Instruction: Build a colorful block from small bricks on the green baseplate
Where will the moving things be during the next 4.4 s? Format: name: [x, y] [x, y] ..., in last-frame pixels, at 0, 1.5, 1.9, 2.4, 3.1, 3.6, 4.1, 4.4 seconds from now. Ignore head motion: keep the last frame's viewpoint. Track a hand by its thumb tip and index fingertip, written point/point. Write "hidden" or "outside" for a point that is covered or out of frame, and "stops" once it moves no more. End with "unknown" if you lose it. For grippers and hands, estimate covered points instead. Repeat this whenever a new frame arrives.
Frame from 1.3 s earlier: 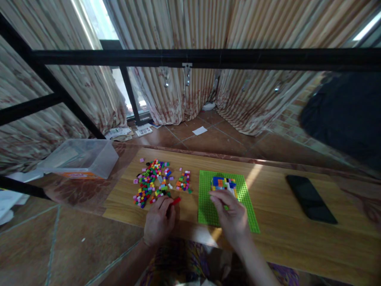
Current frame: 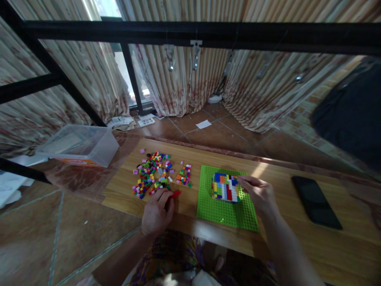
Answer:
long red brick: [176, 194] [176, 194] [176, 195] [174, 197] [238, 190] [233, 189] [233, 191] [233, 194]
right hand: [237, 179]/[237, 179] [244, 177]/[245, 176] [204, 191]/[201, 189] [178, 198]/[174, 198] [242, 197]/[243, 198] [233, 192]/[235, 196] [238, 186]/[239, 188] [234, 185]/[234, 188]

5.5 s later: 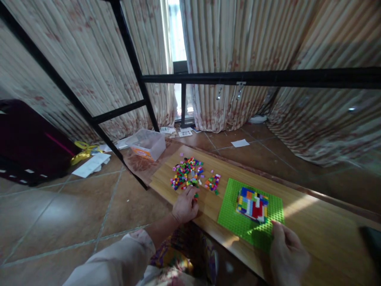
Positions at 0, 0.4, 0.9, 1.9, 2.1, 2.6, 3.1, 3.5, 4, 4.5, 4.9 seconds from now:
light gray-blue brick: hidden hidden hidden [267, 227] [276, 220] [270, 209] [266, 209] stops
left hand: [194, 203]/[201, 193] [194, 202]/[200, 192] [190, 174]/[198, 174] [269, 234]/[274, 232] [256, 228]/[261, 219] [220, 209]/[226, 209] [221, 211]/[228, 212] stops
right hand: [275, 225]/[272, 226] [271, 227]/[268, 226] [271, 226]/[266, 225] [276, 232]/[273, 226] [283, 220]/[279, 216] [270, 206]/[270, 207] [266, 212]/[266, 206] [266, 211]/[266, 206] [265, 212]/[265, 206] [264, 209]/[265, 205] [274, 204]/[273, 202]

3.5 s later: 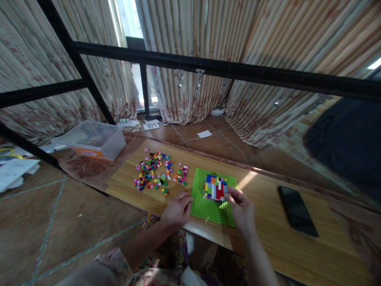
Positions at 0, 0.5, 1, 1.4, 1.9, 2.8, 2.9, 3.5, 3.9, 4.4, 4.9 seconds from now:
small orange brick: hidden hidden hidden hidden hidden hidden hidden hidden hidden [205, 197] [226, 195]
left hand: [190, 204]/[197, 203] [191, 204]/[197, 203] [191, 204]/[196, 204] [191, 204]/[196, 205] [191, 204]/[196, 204] [174, 195]/[181, 191] [160, 186]/[165, 181] [137, 170]/[142, 169] stops
right hand: [226, 194]/[226, 189] [225, 194]/[224, 189] [224, 192]/[225, 188] [231, 186]/[230, 184] [225, 183]/[224, 183] [241, 192]/[236, 193] [237, 197]/[233, 197] [179, 182]/[177, 181] [175, 177]/[173, 176] [205, 200]/[206, 196] [224, 195]/[225, 194]

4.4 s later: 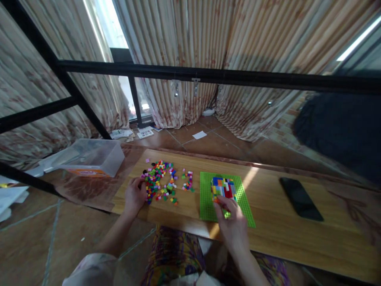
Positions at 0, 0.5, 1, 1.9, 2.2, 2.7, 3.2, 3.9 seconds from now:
small orange brick: [216, 200] [235, 194] [235, 191] hidden hidden hidden hidden hidden
right hand: [217, 203]/[216, 199] [233, 195]/[233, 194] [235, 190]/[232, 189] [243, 194]/[242, 190] [205, 203]/[205, 199] [172, 208]/[168, 207] [163, 202]/[166, 201] [237, 211]/[235, 210]

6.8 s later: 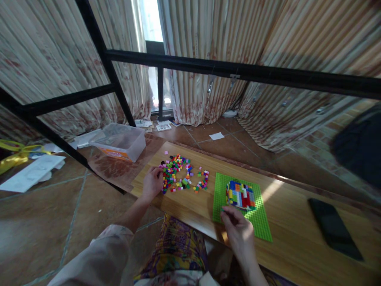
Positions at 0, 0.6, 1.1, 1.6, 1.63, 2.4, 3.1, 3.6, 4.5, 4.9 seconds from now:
small teal brick: [224, 209] [251, 207] [249, 206] [245, 203] [245, 203] [248, 205] hidden hidden hidden hidden
right hand: [223, 213]/[222, 209] [253, 210]/[252, 207] [251, 205]/[252, 203] [248, 206]/[244, 204] [249, 206]/[245, 204] [249, 205]/[251, 202] [264, 208]/[262, 202] [246, 196]/[247, 189] [220, 204]/[216, 195] [197, 192]/[193, 186]

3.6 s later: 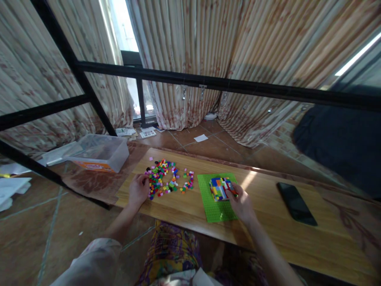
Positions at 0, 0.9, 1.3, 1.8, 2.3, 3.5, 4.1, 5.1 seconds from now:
small blue brick: hidden hidden hidden hidden [174, 174] [201, 204] [234, 200] [228, 186]
small purple brick: hidden hidden hidden hidden [175, 174] [192, 197] [183, 192] [183, 192]
left hand: [148, 179]/[150, 179] [148, 178]/[151, 179] [147, 178]/[151, 180] [148, 179]/[151, 180] [148, 179]/[151, 180] [197, 198]/[197, 199] [184, 194]/[188, 190] [184, 194]/[188, 189]
right hand: [227, 190]/[229, 183] [205, 200]/[201, 193] [184, 193]/[180, 188] [180, 176]/[178, 171] [175, 173]/[175, 174] [201, 205]/[201, 197] [237, 201]/[237, 200] [232, 186]/[231, 185]

